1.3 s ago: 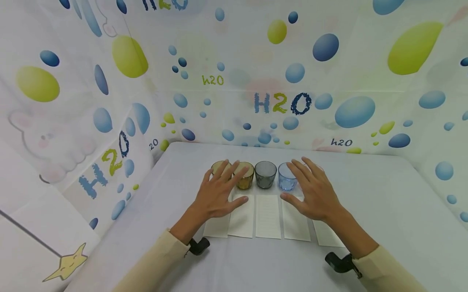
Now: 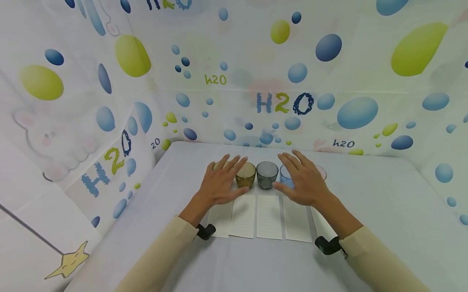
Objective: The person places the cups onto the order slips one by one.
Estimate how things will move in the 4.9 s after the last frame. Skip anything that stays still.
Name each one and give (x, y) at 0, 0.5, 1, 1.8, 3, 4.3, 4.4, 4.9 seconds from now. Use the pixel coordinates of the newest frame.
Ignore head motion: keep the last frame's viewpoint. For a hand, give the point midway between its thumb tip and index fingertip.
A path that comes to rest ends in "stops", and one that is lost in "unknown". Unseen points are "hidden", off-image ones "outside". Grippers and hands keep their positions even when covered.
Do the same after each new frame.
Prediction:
left hand: (242, 173) (240, 170) (240, 167) (232, 162) (212, 158) (197, 163) stops
right hand: (270, 171) (263, 168) (260, 167) (240, 173) (224, 171) (218, 170) stops

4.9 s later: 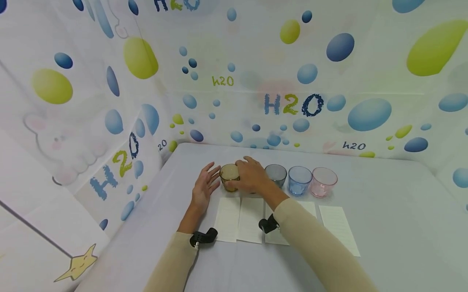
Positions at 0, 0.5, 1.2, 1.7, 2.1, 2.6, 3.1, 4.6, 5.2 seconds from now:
amber glass cup: (230, 177) (229, 170) (223, 173) (225, 179) (231, 182) (234, 187) (234, 193) (227, 204) (227, 205)
left hand: (206, 167) (205, 166) (201, 169) (204, 174) (204, 178) (207, 180) (211, 186) stops
right hand: (226, 173) (224, 168) (218, 168) (219, 174) (224, 179) (229, 184) (228, 189) (221, 201) (223, 201)

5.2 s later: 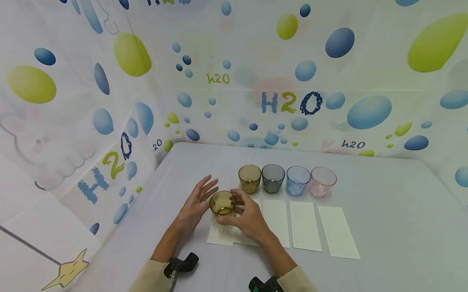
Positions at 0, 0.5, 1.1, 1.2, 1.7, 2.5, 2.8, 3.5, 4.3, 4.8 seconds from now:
left hand: (204, 188) (206, 189) (213, 196) (215, 197) (221, 200) stops
right hand: (219, 203) (224, 202) (238, 193) (239, 192) (245, 182) (244, 170) (243, 170) (244, 173) (242, 175) (240, 178)

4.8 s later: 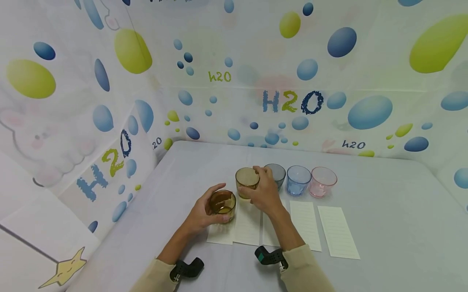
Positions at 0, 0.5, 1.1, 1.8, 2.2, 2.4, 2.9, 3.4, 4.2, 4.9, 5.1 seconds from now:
amber glass cup: (247, 182) (251, 181) (249, 181) (248, 179) (248, 177) (249, 179) (247, 182) (248, 186) (250, 191) (251, 198) (251, 199)
right hand: (241, 177) (244, 177) (241, 177) (241, 174) (240, 175) (240, 176) (238, 178) (239, 182) (241, 187) (242, 194) (242, 195)

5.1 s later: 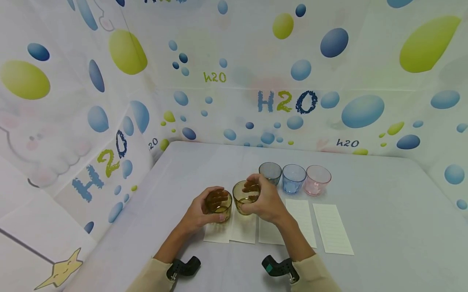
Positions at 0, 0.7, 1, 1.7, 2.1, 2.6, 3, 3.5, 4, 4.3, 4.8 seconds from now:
right hand: (238, 194) (237, 197) (237, 198) (237, 202) (237, 203) (235, 203) (234, 202) (235, 193) (245, 180) (249, 175) (256, 170)

